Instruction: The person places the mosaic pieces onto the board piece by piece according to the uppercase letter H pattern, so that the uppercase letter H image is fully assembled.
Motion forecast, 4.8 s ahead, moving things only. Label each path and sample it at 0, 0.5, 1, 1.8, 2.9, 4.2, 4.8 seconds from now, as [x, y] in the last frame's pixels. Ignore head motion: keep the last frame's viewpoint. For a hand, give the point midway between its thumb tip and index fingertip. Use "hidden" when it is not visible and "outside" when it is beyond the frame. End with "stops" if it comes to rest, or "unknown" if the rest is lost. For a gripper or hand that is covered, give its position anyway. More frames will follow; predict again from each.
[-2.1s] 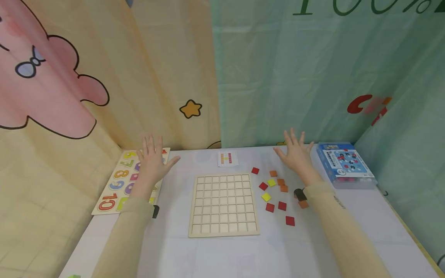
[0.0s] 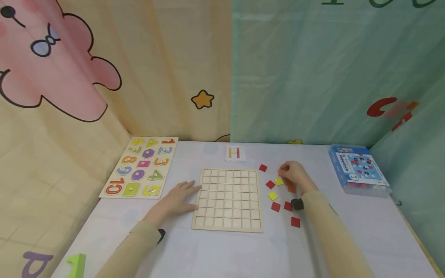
orange square tile: [282, 171] [247, 170] [217, 177] stops
orange square tile: [311, 205] [311, 205] [311, 205] [311, 205] [311, 205] [279, 190] [223, 186]
right hand: [280, 172] [245, 170] [212, 177] [213, 175] [311, 201] [278, 192] [220, 185]

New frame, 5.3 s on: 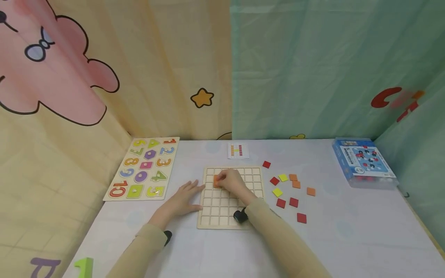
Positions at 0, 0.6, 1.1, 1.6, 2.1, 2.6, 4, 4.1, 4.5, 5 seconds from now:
orange square tile: [311, 192] [311, 192] [311, 192] [311, 192] [312, 192] [311, 192] [227, 188] [223, 189] [217, 193] [216, 194]
right hand: [214, 183] [215, 186] [241, 182] [309, 185] [311, 188] [309, 192] [223, 188] [219, 189] [215, 193] [215, 194]

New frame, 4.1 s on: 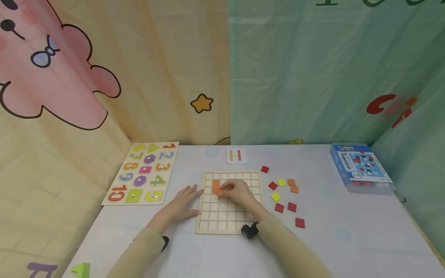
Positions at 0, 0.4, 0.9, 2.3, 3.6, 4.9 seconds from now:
orange square tile: [294, 189] [294, 189] [294, 189] [295, 188] [295, 190] [215, 205]
right hand: [218, 193] [213, 197] [213, 198] [297, 181] [294, 193] [212, 207]

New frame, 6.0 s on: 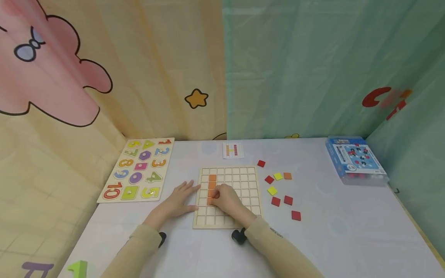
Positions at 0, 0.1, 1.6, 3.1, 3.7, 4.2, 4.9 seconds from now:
orange square tile: [288, 176] [288, 176] [287, 176] [228, 206] [211, 209] stops
right hand: [209, 202] [210, 202] [286, 176] [226, 206] [209, 210] [208, 211] [233, 193]

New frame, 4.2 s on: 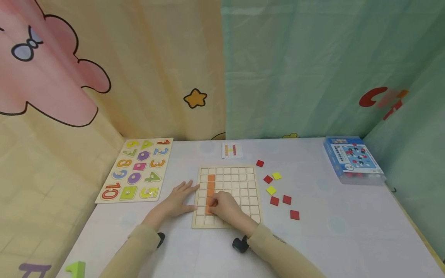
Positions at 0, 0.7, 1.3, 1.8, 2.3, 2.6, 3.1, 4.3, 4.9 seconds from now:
yellow square tile: [276, 176] [276, 176] [276, 176] [277, 177] [280, 179] [282, 181] [254, 181] [219, 193] [219, 193]
right hand: [207, 211] [232, 193] [279, 168] [275, 175] [279, 181] [282, 183] [255, 182] [216, 194] [217, 194]

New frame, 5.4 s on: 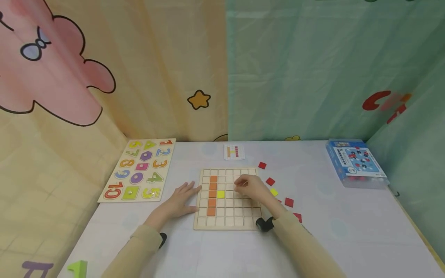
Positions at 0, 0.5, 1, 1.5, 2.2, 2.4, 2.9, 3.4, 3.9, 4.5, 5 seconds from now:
yellow square tile: [274, 192] [274, 192] [273, 193] [273, 191] [271, 191] [263, 188] [238, 185] [230, 192] stops
right hand: [234, 188] [275, 184] [275, 188] [272, 193] [270, 193] [264, 190] [236, 186] [228, 191] [227, 194] [228, 194] [251, 180]

